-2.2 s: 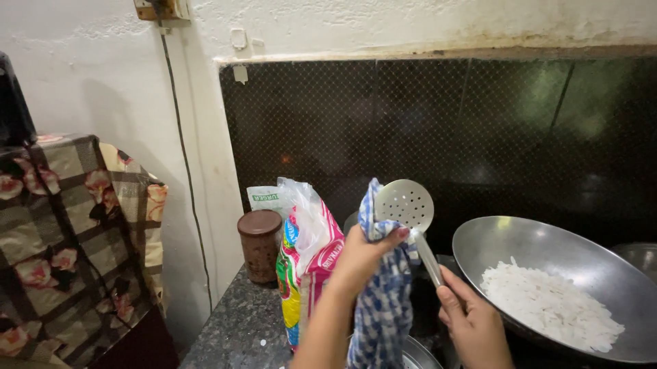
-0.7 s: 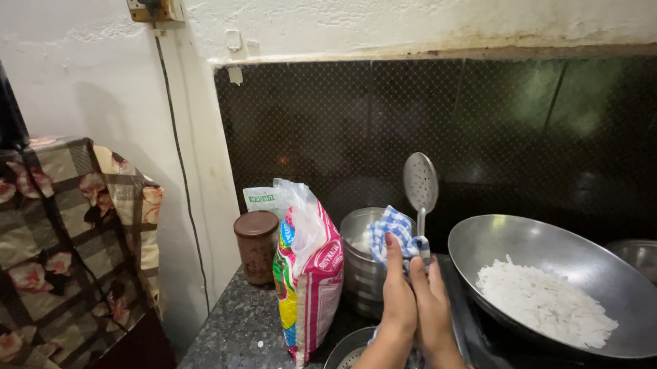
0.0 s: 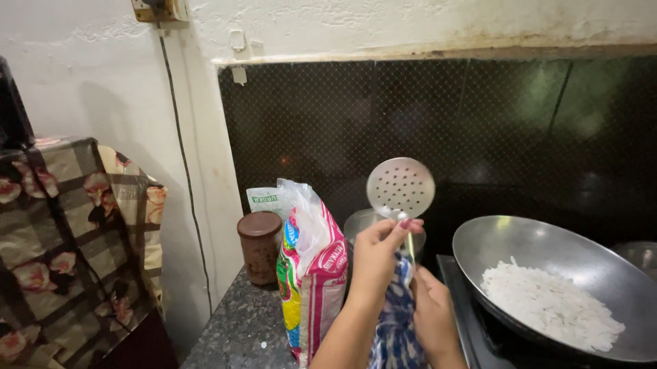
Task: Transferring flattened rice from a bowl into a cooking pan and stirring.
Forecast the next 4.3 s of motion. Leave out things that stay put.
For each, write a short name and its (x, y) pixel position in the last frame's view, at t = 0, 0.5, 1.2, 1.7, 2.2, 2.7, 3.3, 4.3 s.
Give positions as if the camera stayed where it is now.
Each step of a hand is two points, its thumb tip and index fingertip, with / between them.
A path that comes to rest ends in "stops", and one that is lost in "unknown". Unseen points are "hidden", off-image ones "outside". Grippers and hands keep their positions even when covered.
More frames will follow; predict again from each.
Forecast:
steel slotted spoon: (407, 223) (370, 218) (397, 248) (380, 228) (377, 216) (362, 252) (295, 233) (216, 268)
blue and white checked cloth: (397, 313) (427, 299) (421, 251) (410, 279) (405, 293) (428, 277) (372, 281) (231, 360)
left hand: (405, 223)/(414, 225) (364, 217)/(376, 227) (405, 252)/(410, 258) (403, 215)/(403, 217) (367, 191)/(377, 187) (389, 238)/(383, 224) (328, 222)/(320, 201) (225, 245)/(254, 246)
right hand: (414, 268)/(393, 266) (487, 245)/(466, 240) (433, 188)/(418, 181) (415, 220)/(410, 207) (396, 258)/(392, 253) (470, 190)/(440, 184) (331, 286)/(351, 239) (241, 315)/(242, 302)

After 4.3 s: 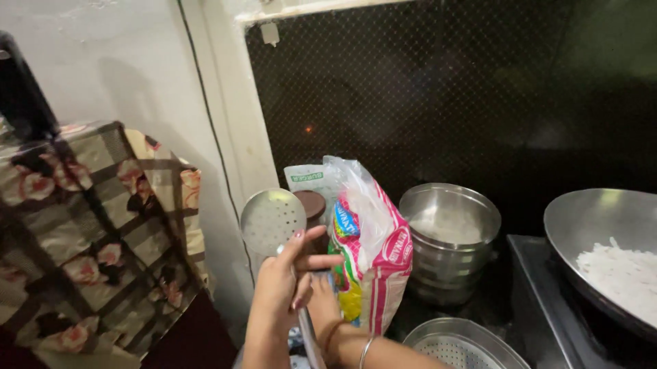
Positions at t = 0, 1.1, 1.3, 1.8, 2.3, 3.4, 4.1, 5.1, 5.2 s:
steel slotted spoon: (285, 258) outside outside outside outside outside outside outside outside
blue and white checked cloth: (298, 346) hidden hidden hidden (311, 279) stops
heap of white flattened rice: (624, 281) (624, 281) (624, 281) outside (644, 283) outside (645, 281) outside (654, 272)
left hand: (294, 233)/(321, 232) (529, 226)/(537, 226) (492, 237)/(491, 235) (489, 250)/(485, 247) (504, 311)/(503, 315) (527, 236)/(500, 249) (512, 240)/(502, 254) (509, 237)/(495, 252) (508, 237)/(495, 253)
right hand: (298, 299)/(298, 286) outside outside outside outside outside outside outside outside

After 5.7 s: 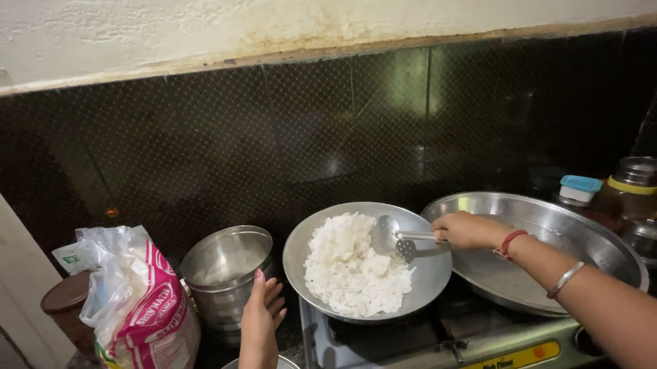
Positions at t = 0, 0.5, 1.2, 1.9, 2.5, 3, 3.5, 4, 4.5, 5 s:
steel slotted spoon: (416, 237) (415, 227) (391, 246) (384, 250) stops
small clump of flattened rice: hidden hidden hidden hidden hidden hidden (381, 297) (387, 261) (385, 249) (234, 348)
left hand: (257, 271)/(271, 285) (260, 273)/(273, 281) (239, 283)/(254, 279) (228, 287)/(241, 285) (227, 288)/(241, 286) (228, 287)/(241, 287) (228, 290)/(241, 287) (228, 290)/(241, 288) (226, 290)/(243, 287) (188, 359)/(229, 348)
right hand: (434, 234)/(437, 240) (437, 225)/(438, 229) (407, 235)/(405, 236) (386, 282)/(378, 282) (385, 270)/(385, 271) (387, 268)/(384, 271) (380, 297)/(374, 289) (380, 259)/(381, 258) (379, 246)/(380, 247) (230, 337)/(232, 341)

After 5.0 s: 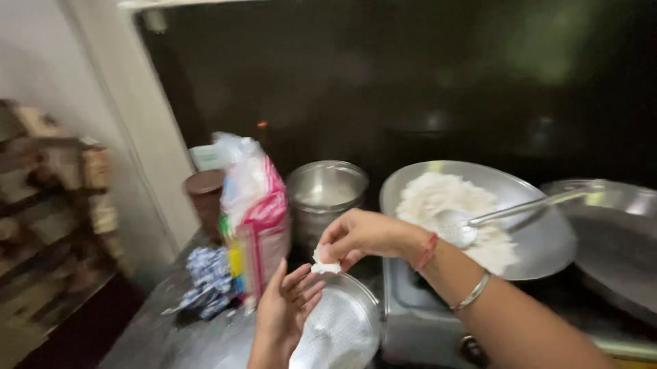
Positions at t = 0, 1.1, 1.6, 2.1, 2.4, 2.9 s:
small clump of flattened rice: (324, 263) (240, 335) (234, 335) (253, 336) (263, 330) (318, 338)
left hand: (279, 263)/(308, 266) (223, 327)/(243, 323) (223, 324)/(240, 321) (229, 304)/(252, 311) (218, 292)/(247, 300) (226, 315)/(238, 295)
right hand: (323, 253)/(322, 257) (249, 325)/(236, 323) (249, 316)/(242, 312) (263, 314)/(248, 321) (265, 308)/(254, 313) (331, 291)/(321, 281)

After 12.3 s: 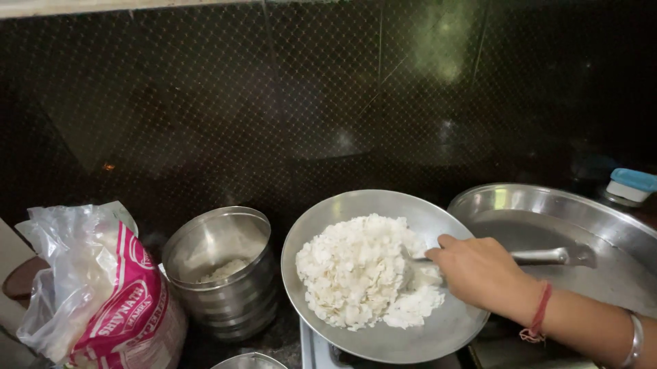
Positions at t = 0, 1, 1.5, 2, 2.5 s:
steel slotted spoon: (436, 260) (412, 269) (424, 232) (442, 218) (412, 223)
heap of white flattened rice: (361, 272) (356, 280) (363, 279) (361, 275) (365, 294)
right hand: (455, 272)/(432, 255) (424, 275)/(414, 267) (441, 235)/(438, 242) (465, 224)/(451, 215) (431, 226)/(415, 216)

